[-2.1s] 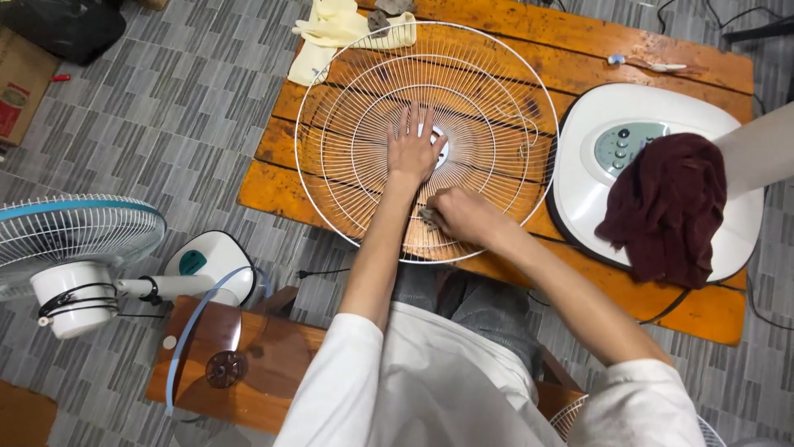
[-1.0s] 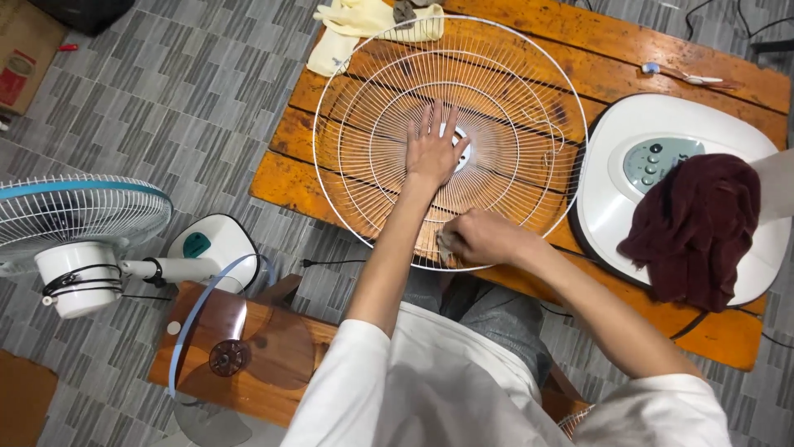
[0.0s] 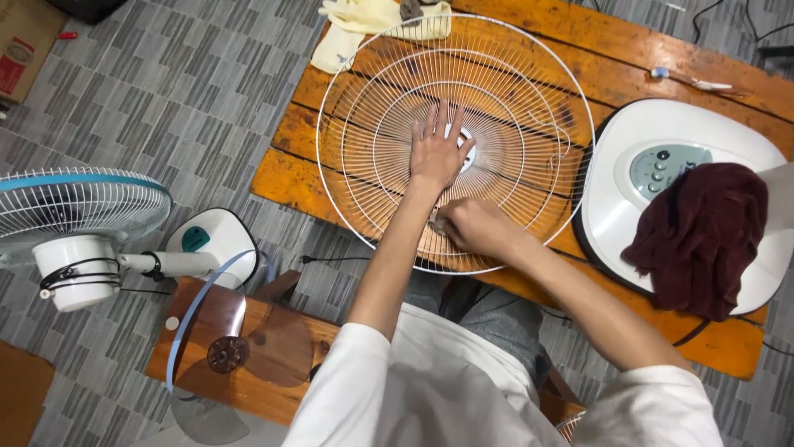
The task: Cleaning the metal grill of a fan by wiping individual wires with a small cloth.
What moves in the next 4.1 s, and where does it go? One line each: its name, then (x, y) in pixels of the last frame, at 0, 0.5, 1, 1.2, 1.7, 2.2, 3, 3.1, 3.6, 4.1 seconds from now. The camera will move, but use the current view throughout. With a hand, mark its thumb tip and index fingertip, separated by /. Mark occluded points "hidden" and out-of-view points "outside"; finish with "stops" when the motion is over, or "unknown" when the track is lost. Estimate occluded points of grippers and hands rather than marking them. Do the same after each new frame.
small gray cloth: (439, 225) (435, 225) (433, 225) (432, 233) (424, 249) (434, 223) (428, 233) (428, 234) (424, 225) (417, 221)
left hand: (475, 141)/(461, 111) (475, 142)/(461, 111) (475, 141)/(461, 112) (475, 139)/(461, 111) (475, 140)/(462, 111) (476, 141)/(462, 110) (456, 178)/(464, 127) stops
right hand: (449, 241)/(450, 239) (441, 231)/(440, 230) (437, 237)/(438, 240) (436, 236)/(434, 240) (427, 241)/(424, 243) (431, 223)/(431, 228) (431, 242)/(430, 244) (432, 244)/(431, 247) (433, 230)/(432, 235) (423, 239)/(423, 242)

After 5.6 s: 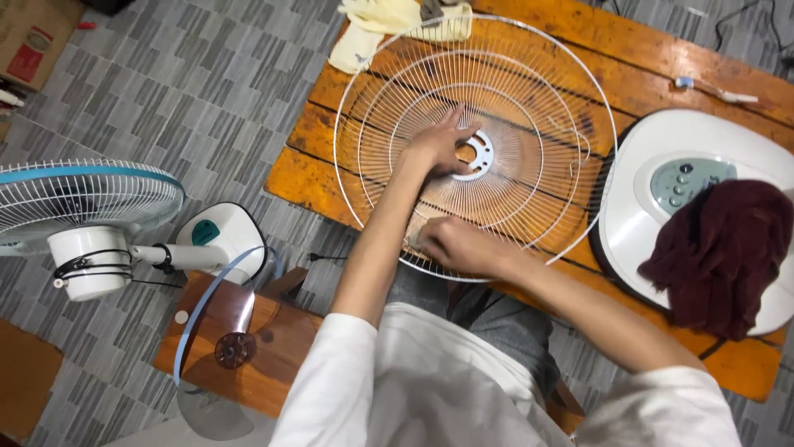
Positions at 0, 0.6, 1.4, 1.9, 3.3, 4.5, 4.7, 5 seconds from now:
small gray cloth: (417, 240) (426, 220) (420, 230) (420, 216) (403, 214) (414, 215) (413, 214) (402, 221)
left hand: (470, 177)/(481, 123) (472, 180)/(482, 127) (471, 178)/(481, 126) (472, 179)/(483, 127) (364, 114)/(340, 92) (351, 165)/(345, 158) (352, 169)/(347, 159) (355, 170)/(350, 160)
right hand: (430, 235)/(429, 236) (431, 232)/(429, 236) (428, 235)/(424, 236) (418, 224)/(420, 226) (408, 218)/(398, 214) (415, 233)/(413, 230) (423, 228)/(418, 227) (408, 222)/(402, 221)

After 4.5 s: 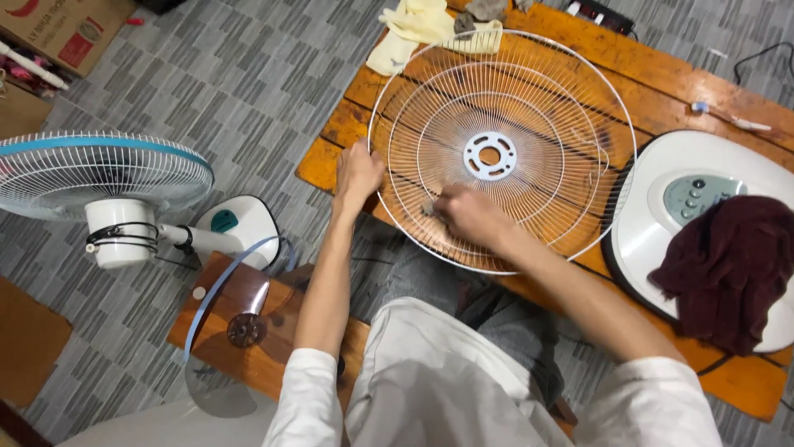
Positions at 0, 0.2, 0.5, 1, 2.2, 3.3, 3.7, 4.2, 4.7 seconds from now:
small gray cloth: (434, 209) (433, 208) (423, 213) (419, 222) (426, 203) (428, 191) (405, 176) (396, 183) (397, 183)
right hand: (434, 225)/(432, 223) (442, 221)/(437, 221) (429, 214)/(423, 213) (437, 220)/(429, 216) (430, 213)/(430, 211) (434, 203)/(431, 200) (424, 194)/(415, 190) (402, 198)/(395, 192) (406, 196)/(402, 194)

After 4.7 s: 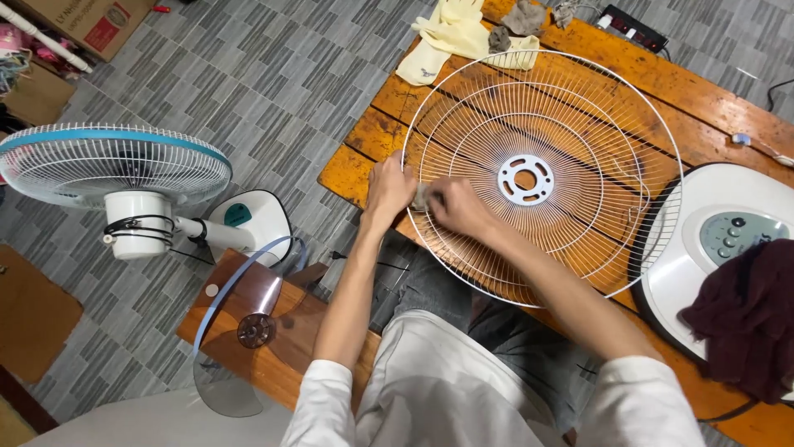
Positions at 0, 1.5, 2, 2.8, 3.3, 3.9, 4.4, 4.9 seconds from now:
small gray cloth: (422, 197) (420, 162) (441, 184) (424, 165) (439, 167) (437, 169) (435, 143) (434, 162)
right hand: (430, 212)/(426, 209) (424, 164)/(414, 162) (545, 123)/(497, 125) (438, 178)/(431, 172) (447, 175)/(439, 172) (442, 164)/(437, 165) (441, 153)/(433, 148) (444, 171)/(441, 171)

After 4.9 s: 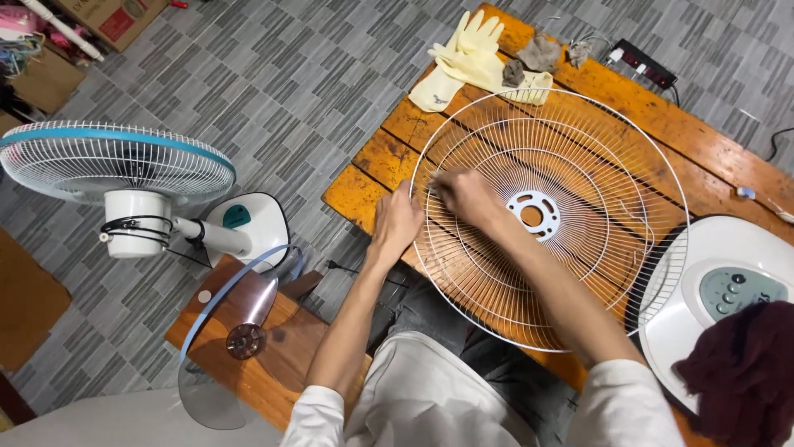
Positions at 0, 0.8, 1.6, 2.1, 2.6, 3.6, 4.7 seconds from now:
small gray cloth: (437, 187) (443, 174) (453, 145) (430, 184) (452, 139) (497, 115) (522, 117)
right hand: (447, 196)/(443, 196) (450, 180)/(443, 177) (448, 149)/(445, 147) (432, 195)/(424, 194) (455, 150)/(450, 142) (484, 113)/(490, 108) (521, 128)/(521, 123)

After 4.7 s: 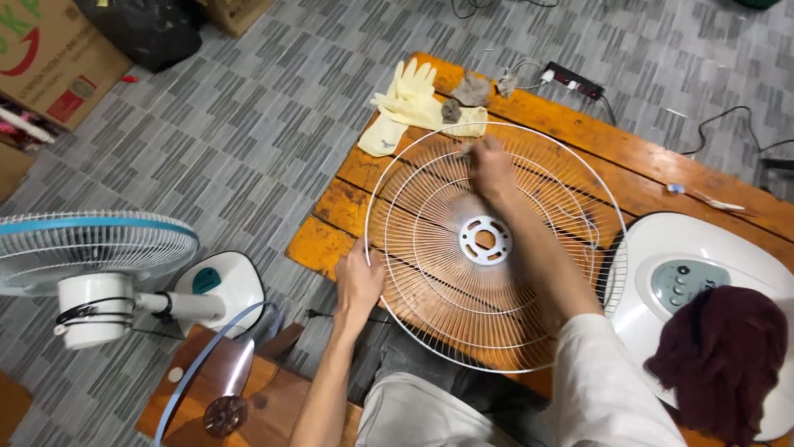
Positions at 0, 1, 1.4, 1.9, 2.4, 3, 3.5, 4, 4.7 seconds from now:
small gray cloth: (468, 151) (601, 289) (633, 240) (565, 338) (563, 308) (563, 245) (530, 125) (514, 151) (522, 131)
round white wire fan grill: (490, 243) (484, 238) (484, 237) (482, 232) (480, 231) (479, 232) (485, 239) (486, 244) (487, 246)
left hand: (375, 258)/(375, 246) (374, 247)/(368, 239) (500, 223)/(487, 195) (525, 240)/(512, 209) (525, 240)/(512, 203) (526, 240)/(513, 207) (528, 241)/(514, 210) (527, 244)/(513, 213) (527, 251)/(515, 221)
right hand: (470, 162)/(469, 157) (618, 300)/(607, 289) (640, 247)/(639, 233) (572, 328)/(563, 323) (572, 303)/(563, 302) (576, 267)/(572, 253) (533, 139)/(534, 137) (522, 175)/(524, 161) (516, 148)/(520, 149)

